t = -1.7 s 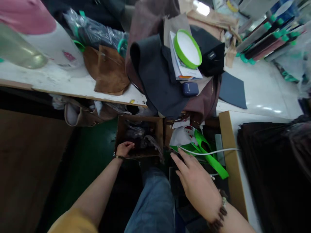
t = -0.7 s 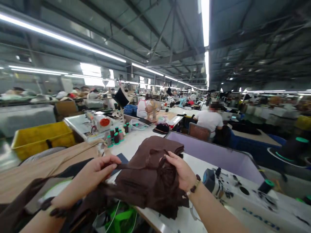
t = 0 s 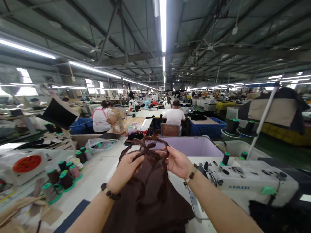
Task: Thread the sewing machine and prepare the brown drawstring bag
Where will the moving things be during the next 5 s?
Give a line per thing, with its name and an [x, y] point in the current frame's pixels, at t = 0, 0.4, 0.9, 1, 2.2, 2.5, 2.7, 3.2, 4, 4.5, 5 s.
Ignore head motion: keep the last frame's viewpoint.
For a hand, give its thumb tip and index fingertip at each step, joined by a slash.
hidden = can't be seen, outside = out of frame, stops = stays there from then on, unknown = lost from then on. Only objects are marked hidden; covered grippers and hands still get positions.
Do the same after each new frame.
tangled brown fabric strip: [151, 155] [151, 157] [152, 157] [153, 157] [161, 157] [160, 158] [163, 153] [176, 152] [167, 148] [164, 156] [161, 156]
left hand: [146, 156]/[147, 159] [139, 157]/[142, 158] [149, 155]/[151, 159] [150, 154]/[151, 159] [159, 161]/[158, 162] [153, 156]/[150, 163] [142, 150]/[136, 158] unknown
right hand: [167, 146]/[164, 149] [177, 141]/[174, 140] [156, 159]/[156, 149] [153, 159]/[153, 154] [166, 149]/[167, 151] [164, 158]/[165, 154] [179, 152]/[179, 148] [183, 140]/[181, 140] [197, 140]/[196, 136] [181, 147]/[173, 139] [176, 148]/[169, 143]

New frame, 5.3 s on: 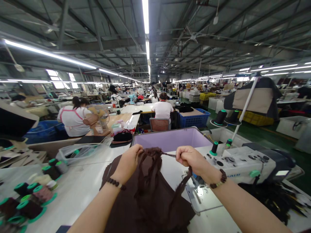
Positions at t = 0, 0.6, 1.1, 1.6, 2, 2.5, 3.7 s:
tangled brown fabric strip: [154, 163] [157, 164] [156, 163] [159, 160] stops
left hand: [142, 149]/[143, 153] [152, 154]/[152, 158] [151, 153]/[154, 156] [146, 154]/[146, 159] [147, 157]/[143, 158] [149, 155]/[147, 154] [160, 159]/[158, 157]
right hand: [181, 158]/[177, 158] [164, 155]/[160, 152] [162, 156]/[161, 157] [169, 149]/[169, 156] [169, 149]/[170, 154] [168, 147]/[167, 155] [163, 155]/[164, 159]

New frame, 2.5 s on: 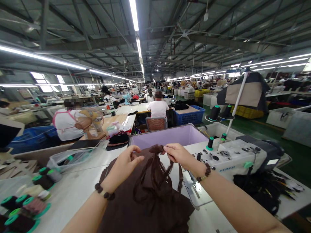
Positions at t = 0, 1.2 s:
left hand: [144, 156]/[142, 156] [156, 160]/[154, 158]
right hand: [163, 147]/[163, 155] [159, 156]/[160, 160]

